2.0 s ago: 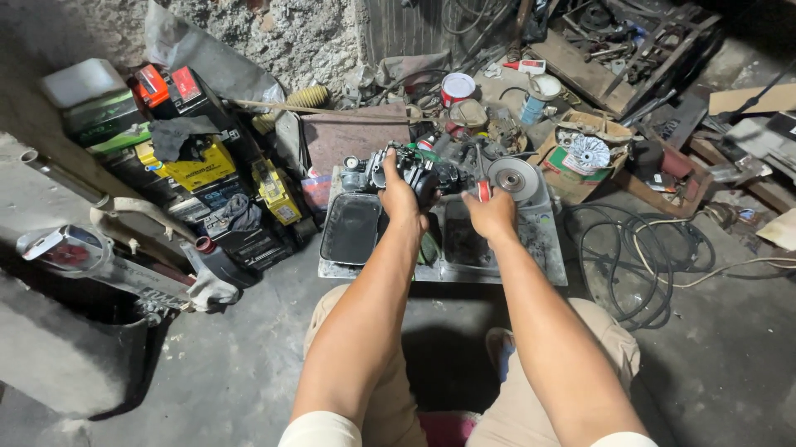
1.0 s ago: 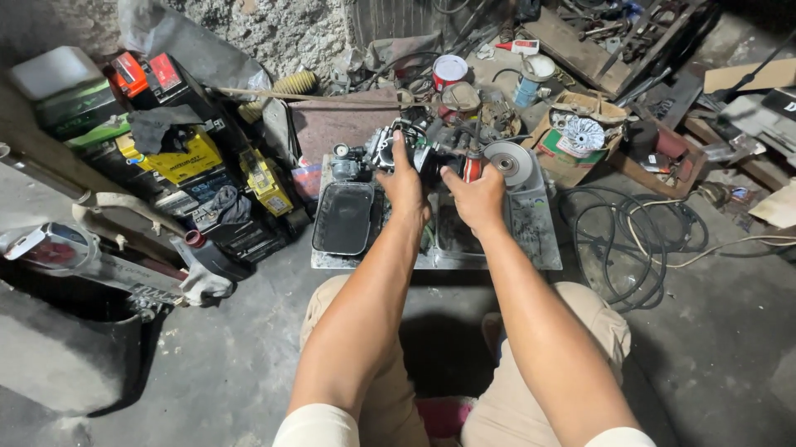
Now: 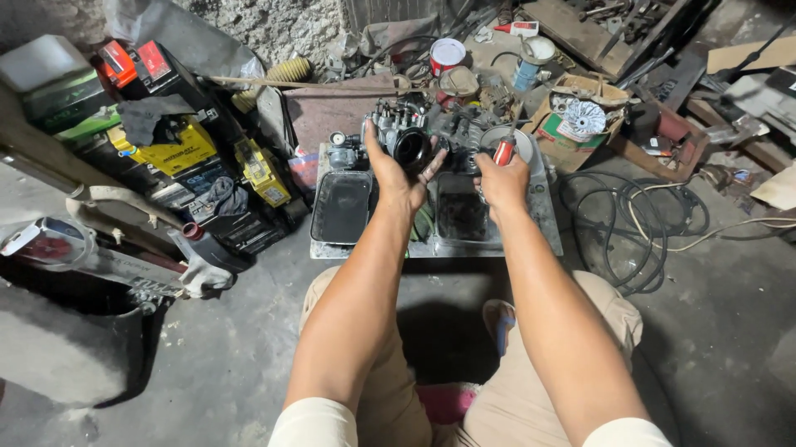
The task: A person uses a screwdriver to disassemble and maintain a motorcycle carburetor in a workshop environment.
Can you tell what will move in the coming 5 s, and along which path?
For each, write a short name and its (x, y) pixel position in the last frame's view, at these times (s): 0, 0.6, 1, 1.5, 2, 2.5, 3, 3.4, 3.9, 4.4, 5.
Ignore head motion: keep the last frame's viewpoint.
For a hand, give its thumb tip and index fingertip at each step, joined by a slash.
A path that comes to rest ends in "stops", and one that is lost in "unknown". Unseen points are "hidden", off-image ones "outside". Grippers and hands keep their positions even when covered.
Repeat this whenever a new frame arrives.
metal motorcycle carburetor: (398, 130) (392, 128) (395, 121) (403, 118) (416, 123) (379, 125) (380, 125) (392, 114) (434, 123) (417, 120) (417, 102)
screwdriver with stars-and-stripes handle: (504, 151) (479, 194) (479, 177) (473, 147) (472, 145) (485, 158) (473, 180) (486, 132) (477, 116) (471, 110) (470, 119)
round intake funnel: (475, 164) (466, 219) hidden hidden hidden hidden hidden hidden hidden hidden hidden
black rubber intake sleeve: (412, 148) (409, 151) (419, 144) (435, 138) (452, 139) (477, 214) hidden hidden hidden hidden hidden
left hand: (362, 117)/(413, 127) (364, 116)/(414, 131) (386, 115)/(387, 130) (408, 111)/(383, 126) (430, 118)/(387, 138) (353, 111)/(390, 123) (357, 108)/(391, 126) (427, 124)/(377, 122) (447, 166)/(408, 108) (404, 158)/(423, 109) (423, 82)/(401, 113)
right hand: (479, 158)/(486, 159) (468, 205)/(483, 194) (469, 191)/(480, 184) (443, 149)/(446, 149) (448, 151)/(452, 154) (472, 171)/(474, 174) (463, 195)/(471, 196) (465, 132)/(470, 140) (431, 140)/(457, 105) (428, 137)/(452, 120) (427, 116)/(449, 115)

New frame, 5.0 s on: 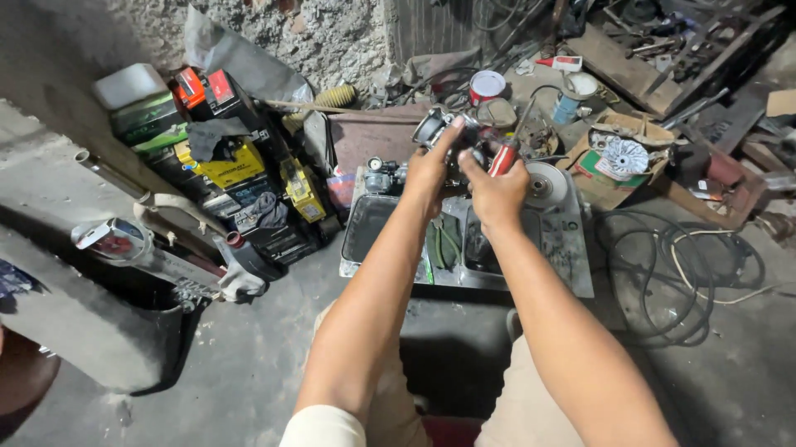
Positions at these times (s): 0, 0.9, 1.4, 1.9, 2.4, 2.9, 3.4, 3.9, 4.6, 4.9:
metal motorcycle carburetor: (453, 139) (450, 142) (425, 135) (422, 138) (401, 143) (402, 143) (403, 141) (406, 146) (404, 152) (410, 146)
screwdriver with stars-and-stripes handle: (504, 158) (495, 171) (489, 169) (489, 162) (455, 191) (458, 194) (447, 203) (449, 202) (445, 207) (455, 203)
left hand: (459, 124)/(437, 148) (467, 126)/(437, 143) (405, 116)/(432, 121) (395, 115)/(422, 115) (376, 118)/(402, 119) (380, 120)/(407, 118) (377, 116)/(407, 113) (388, 127)/(407, 134) (390, 152)/(392, 160) (396, 119)/(420, 122)
right hand: (462, 153)/(484, 152) (461, 173)/(491, 152) (452, 170)/(474, 153) (477, 168)/(480, 154) (445, 195)/(448, 175) (448, 198)/(450, 181) (443, 205)/(441, 194) (443, 209)/(445, 185) (442, 216)/(433, 192) (462, 211)/(453, 187)

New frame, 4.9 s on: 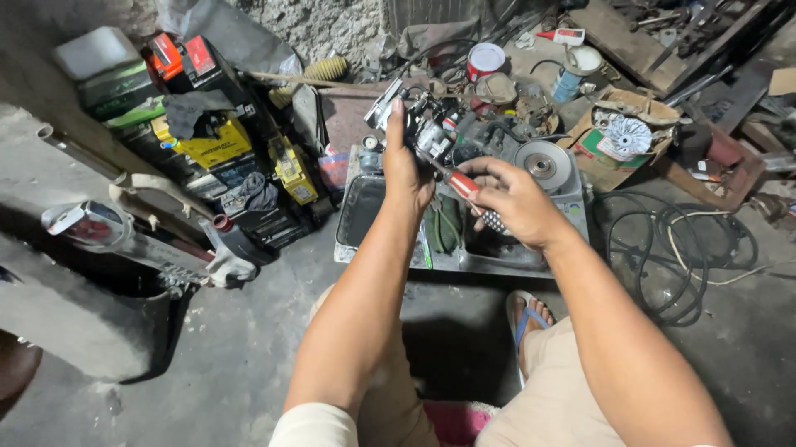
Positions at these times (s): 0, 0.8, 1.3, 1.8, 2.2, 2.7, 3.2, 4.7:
metal motorcycle carburetor: (413, 123) (416, 123) (399, 120) (402, 136) (399, 139) (408, 136) (410, 142) (406, 137)
screwdriver with stars-and-stripes handle: (461, 185) (470, 183) (467, 173) (478, 184) (463, 187) (474, 193) (473, 186) (493, 171)
left hand: (399, 91)/(423, 96) (400, 102)/(413, 109) (395, 104)/(387, 115) (397, 93)/(404, 108) (393, 107)/(380, 124) (413, 113)/(378, 123) (416, 121)/(382, 129) (413, 121)/(380, 135)
right hand: (470, 194)/(459, 168) (469, 197)/(461, 162) (468, 183)/(455, 154) (473, 192)/(460, 167) (455, 196)/(444, 165) (466, 179)/(457, 155) (467, 193)/(453, 164) (493, 186)/(500, 166)

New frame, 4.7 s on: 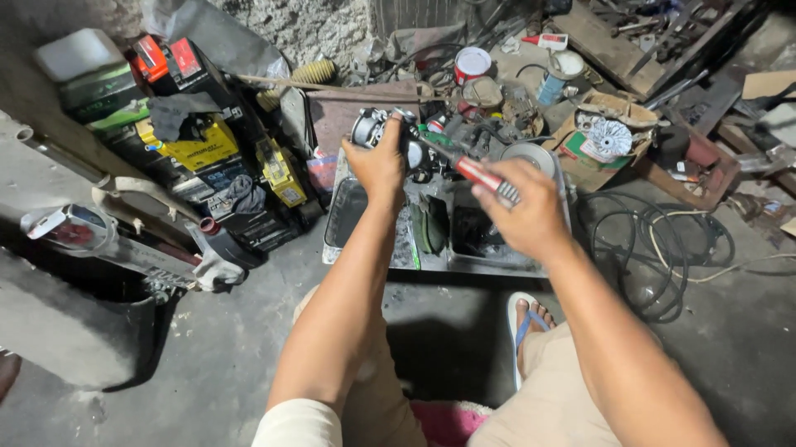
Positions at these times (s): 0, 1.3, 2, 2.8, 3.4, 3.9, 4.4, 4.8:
left hand: (399, 126)/(366, 139) (398, 129)/(361, 144) (397, 133)/(360, 151) (393, 129)/(357, 150) (395, 128)/(358, 148) (393, 128)/(357, 149) (392, 125)/(351, 151) (392, 125)/(349, 152)
right hand: (477, 189)/(483, 169) (492, 158)/(493, 160) (497, 158)/(497, 154) (494, 162)/(502, 152) (516, 152)/(499, 160) (504, 158)/(506, 150) (509, 156)/(500, 162) (520, 151)/(501, 164)

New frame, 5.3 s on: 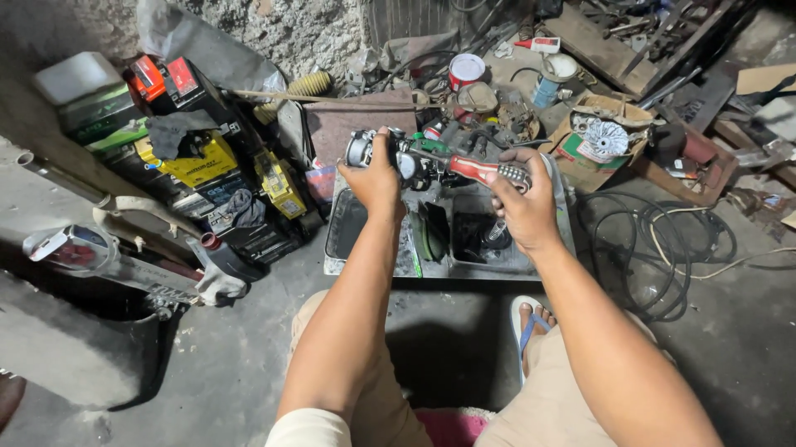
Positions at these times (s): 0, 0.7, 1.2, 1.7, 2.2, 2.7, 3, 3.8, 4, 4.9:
right hand: (487, 172)/(502, 157) (492, 169)/(495, 161) (513, 159)/(494, 169) (498, 158)/(495, 160) (493, 163)/(496, 160) (506, 158)/(503, 163) (512, 157)/(504, 161) (502, 163)/(502, 158) stops

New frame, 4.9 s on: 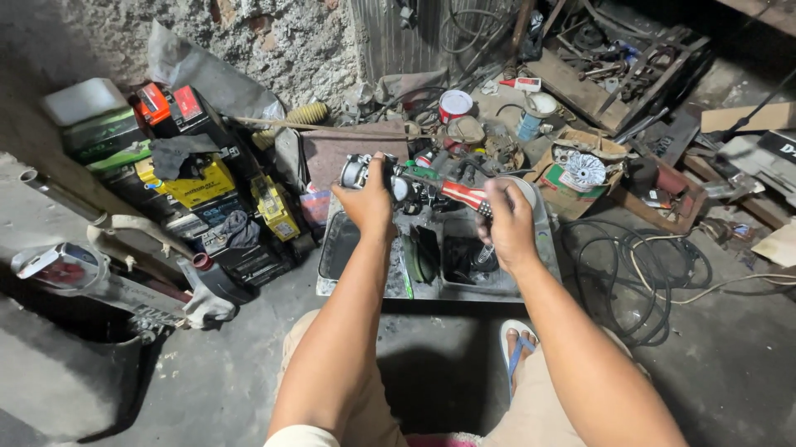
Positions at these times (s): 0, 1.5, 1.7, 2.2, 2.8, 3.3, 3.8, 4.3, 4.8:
right hand: (488, 185)/(485, 191) (483, 189)/(491, 179) (503, 179)/(488, 191) (479, 190)/(488, 177) (491, 185)/(481, 188) (470, 195)/(480, 187) (496, 181)/(488, 189) (488, 185)/(486, 187) (480, 190)/(488, 184)

